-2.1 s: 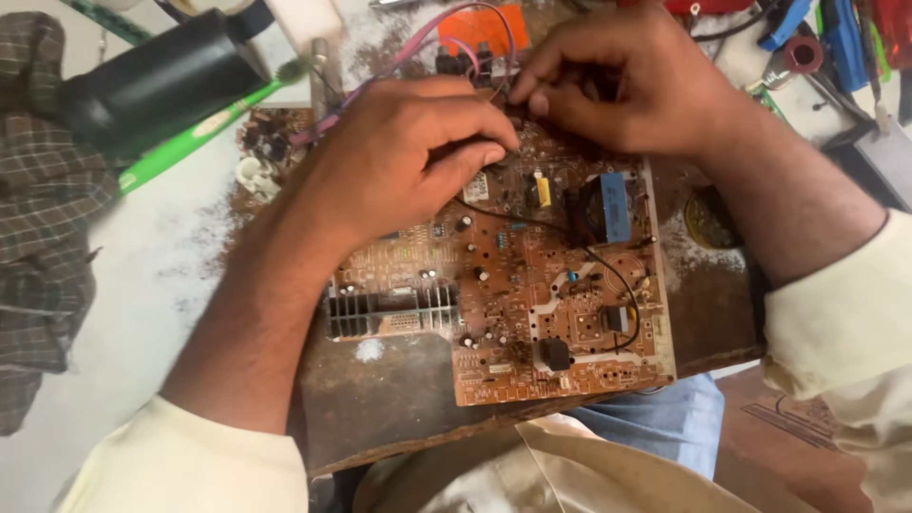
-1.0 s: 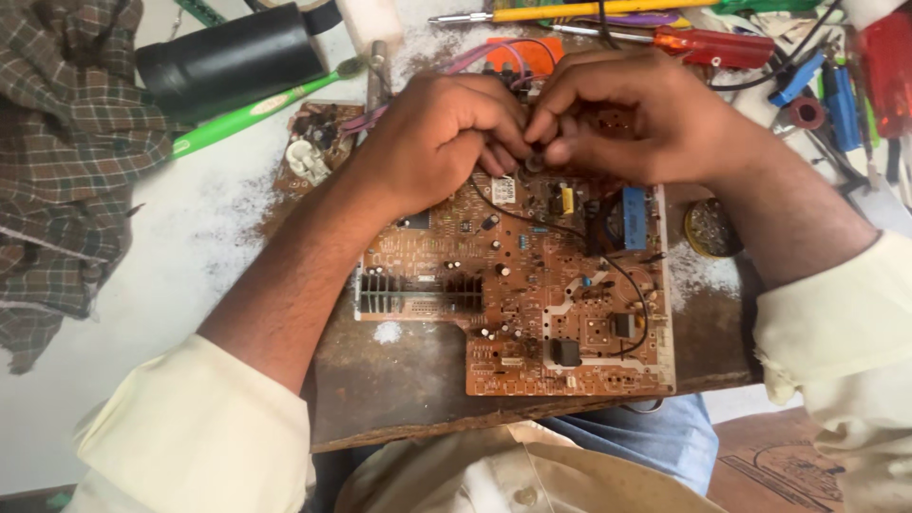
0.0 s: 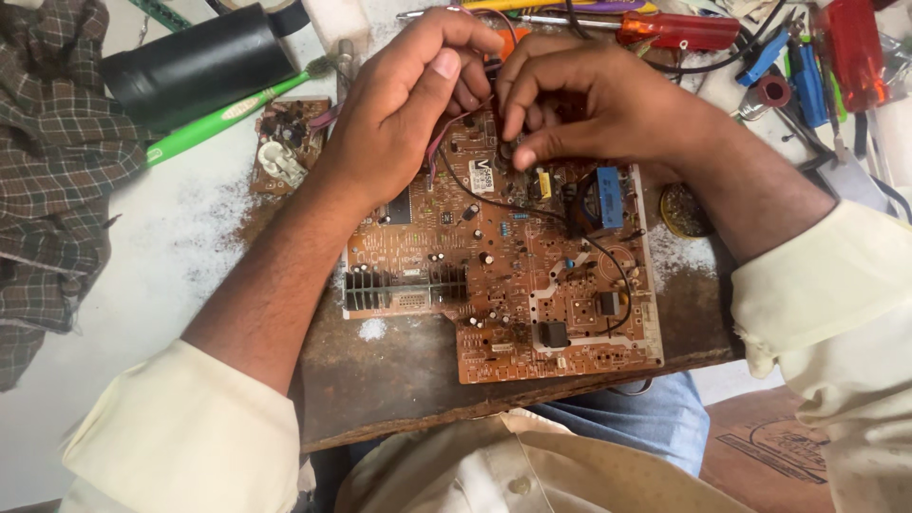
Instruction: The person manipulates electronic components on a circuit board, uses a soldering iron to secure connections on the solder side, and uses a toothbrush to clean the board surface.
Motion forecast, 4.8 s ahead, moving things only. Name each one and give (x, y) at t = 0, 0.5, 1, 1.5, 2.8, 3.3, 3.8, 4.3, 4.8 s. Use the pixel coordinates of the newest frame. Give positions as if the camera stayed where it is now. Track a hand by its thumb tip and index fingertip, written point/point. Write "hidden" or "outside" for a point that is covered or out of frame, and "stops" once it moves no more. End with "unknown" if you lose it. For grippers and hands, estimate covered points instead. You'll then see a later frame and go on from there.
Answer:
left hand: (452, 56)/(486, 54) (450, 53)/(484, 54) (450, 53)/(484, 51) (455, 55)/(489, 48) (462, 61)/(497, 55) (462, 61)/(495, 53) (462, 61)/(495, 51) (462, 60)/(495, 50) (482, 82)/(501, 60)
right hand: (515, 163)/(505, 137) (506, 161)/(496, 148) (525, 155)/(494, 136) (513, 174)/(497, 131) (530, 160)/(494, 147) (515, 171)/(507, 137) (515, 159)/(498, 155) (534, 171)/(500, 121) (523, 179)/(496, 132)

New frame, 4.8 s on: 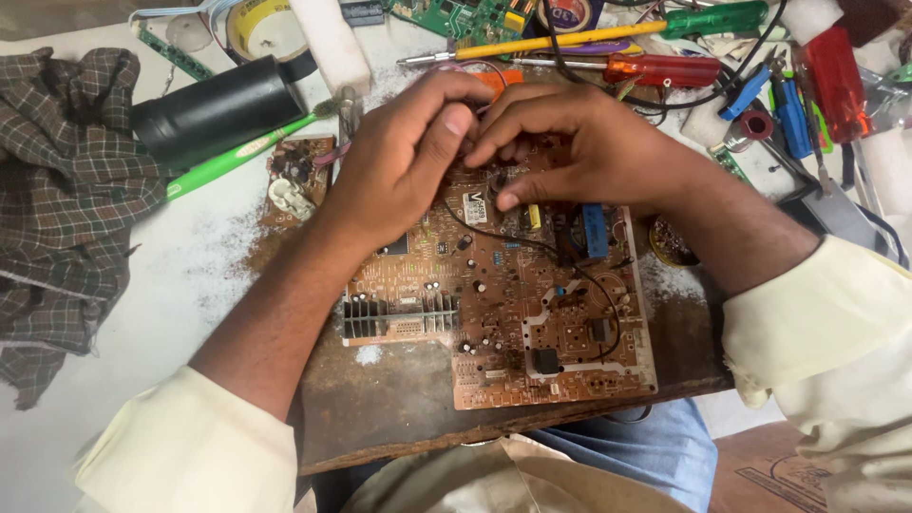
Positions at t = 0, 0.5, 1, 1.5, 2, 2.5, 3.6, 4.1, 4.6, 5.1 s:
green toothbrush: (249, 148) (260, 144) (261, 141) (453, 213) (344, 163) (373, 167) (381, 178) (378, 178) (347, 169) (375, 186)
left hand: (467, 121)/(488, 102) (230, 136)/(219, 119) (235, 182)/(230, 145) (439, 211)/(479, 205) (352, 168)/(365, 148) (370, 179)/(384, 156) (374, 197)/(386, 175) (363, 196)/(377, 173) (346, 186)/(367, 167) (354, 193)/(383, 184)
right hand: (509, 209)/(484, 166) (503, 185)/(472, 172) (496, 170)/(472, 159) (490, 137)/(465, 124) (479, 141)/(456, 136) stops

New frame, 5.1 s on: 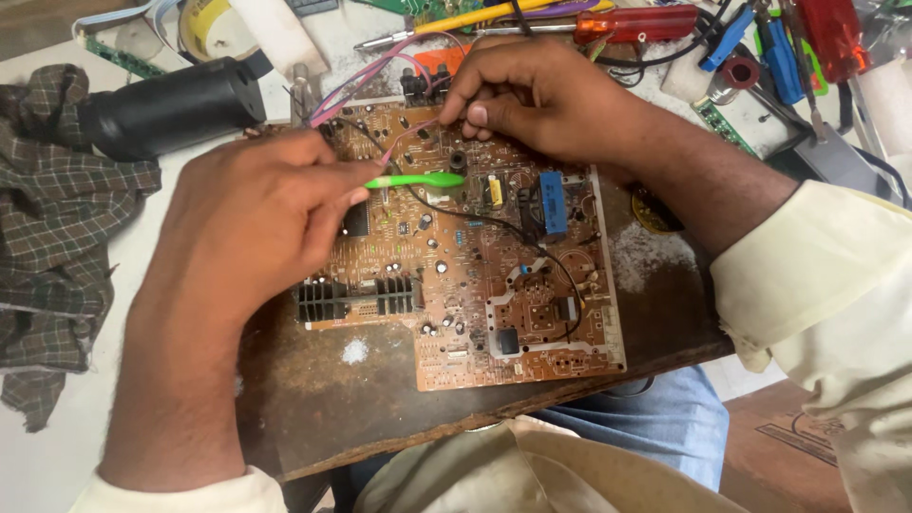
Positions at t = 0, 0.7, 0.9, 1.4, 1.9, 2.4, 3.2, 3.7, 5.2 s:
green toothbrush: (370, 182) (397, 203) (391, 203) (389, 199) (390, 196) (389, 182) (317, 141) (316, 113) (322, 117)
small black cylindrical component: hidden hidden hidden hidden (450, 138) (450, 147) (450, 151) (439, 163) (441, 166)
left hand: (352, 191)/(379, 179) (389, 220)/(393, 207) (386, 219)/(390, 199) (377, 210)/(387, 196) (390, 208)/(401, 193) (392, 195)/(396, 176) (322, 148)/(324, 134) (303, 132)/(301, 116) (319, 134)/(308, 113)
right hand: (468, 118)/(452, 121) (468, 121)/(454, 120) (464, 123)/(450, 119) (469, 117)/(438, 112) (479, 125)/(462, 117) (479, 141)/(464, 126) (475, 146)/(461, 131) (485, 147)/(462, 149) (476, 171)/(457, 156)

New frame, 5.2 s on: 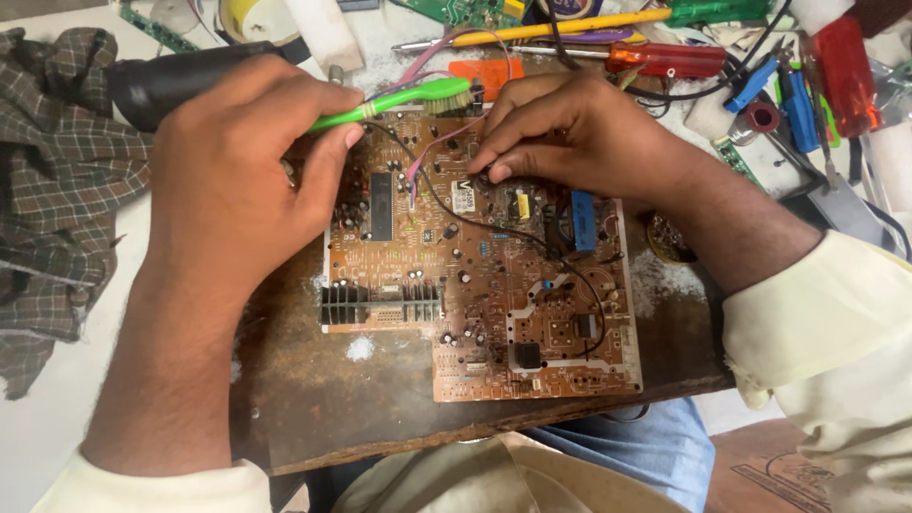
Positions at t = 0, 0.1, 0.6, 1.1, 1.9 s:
green toothbrush: (356, 113) (358, 111) (360, 115) (372, 106) (357, 69)
left hand: (351, 129)/(344, 107) (345, 128)/(343, 112) (356, 130)/(350, 106) (379, 123)/(375, 98) (372, 71)/(321, 68)
right hand: (495, 182)/(479, 165) (496, 176)/(477, 163) (490, 188)/(495, 166) (781, 49)/(809, 30) outside

